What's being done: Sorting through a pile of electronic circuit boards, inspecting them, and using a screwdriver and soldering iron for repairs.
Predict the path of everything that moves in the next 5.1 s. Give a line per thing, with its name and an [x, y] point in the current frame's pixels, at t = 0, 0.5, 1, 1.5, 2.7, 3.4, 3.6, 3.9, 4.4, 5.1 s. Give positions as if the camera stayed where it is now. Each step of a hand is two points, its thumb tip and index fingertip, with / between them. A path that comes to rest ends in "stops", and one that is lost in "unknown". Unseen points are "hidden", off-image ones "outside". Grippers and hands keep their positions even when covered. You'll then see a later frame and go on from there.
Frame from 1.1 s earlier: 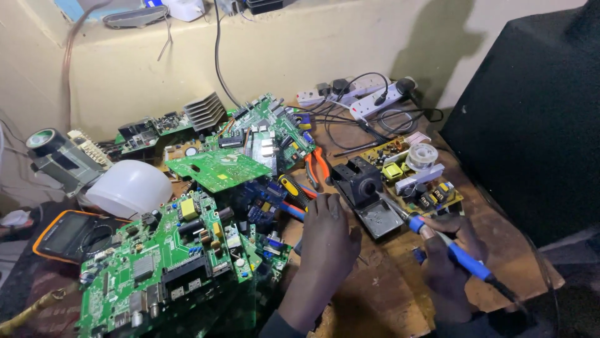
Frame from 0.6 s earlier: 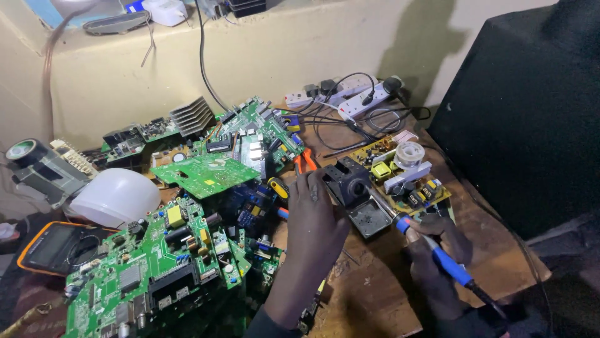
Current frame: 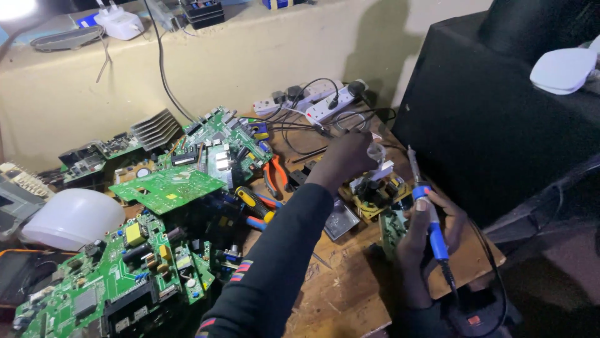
blue soldering iron: [427, 208] [396, 163] [309, 152] [279, 137] [190, 134] [191, 158] [188, 158] [191, 156] stops
white spool of solder wire: [374, 151] [359, 124] [252, 123] [229, 164] [51, 166] [45, 186] [46, 184] stops
left hand: [373, 165]/[368, 146] [371, 141]/[343, 114] [273, 141]/[244, 117] [245, 175]/[250, 147] [82, 176]/[69, 150] [78, 193]/[60, 164] [80, 193]/[63, 162] [88, 193]/[71, 163] [88, 194]/[69, 163] [83, 193]/[67, 162]
right hand: [427, 196]/[436, 193] [363, 163]/[397, 145] [291, 151]/[312, 140] [263, 135]/[285, 124] [176, 135]/[187, 125] [178, 149]/[183, 154] [174, 150]/[180, 159] [181, 147]/[186, 156] [183, 146]/[188, 157] [186, 147]/[190, 157]

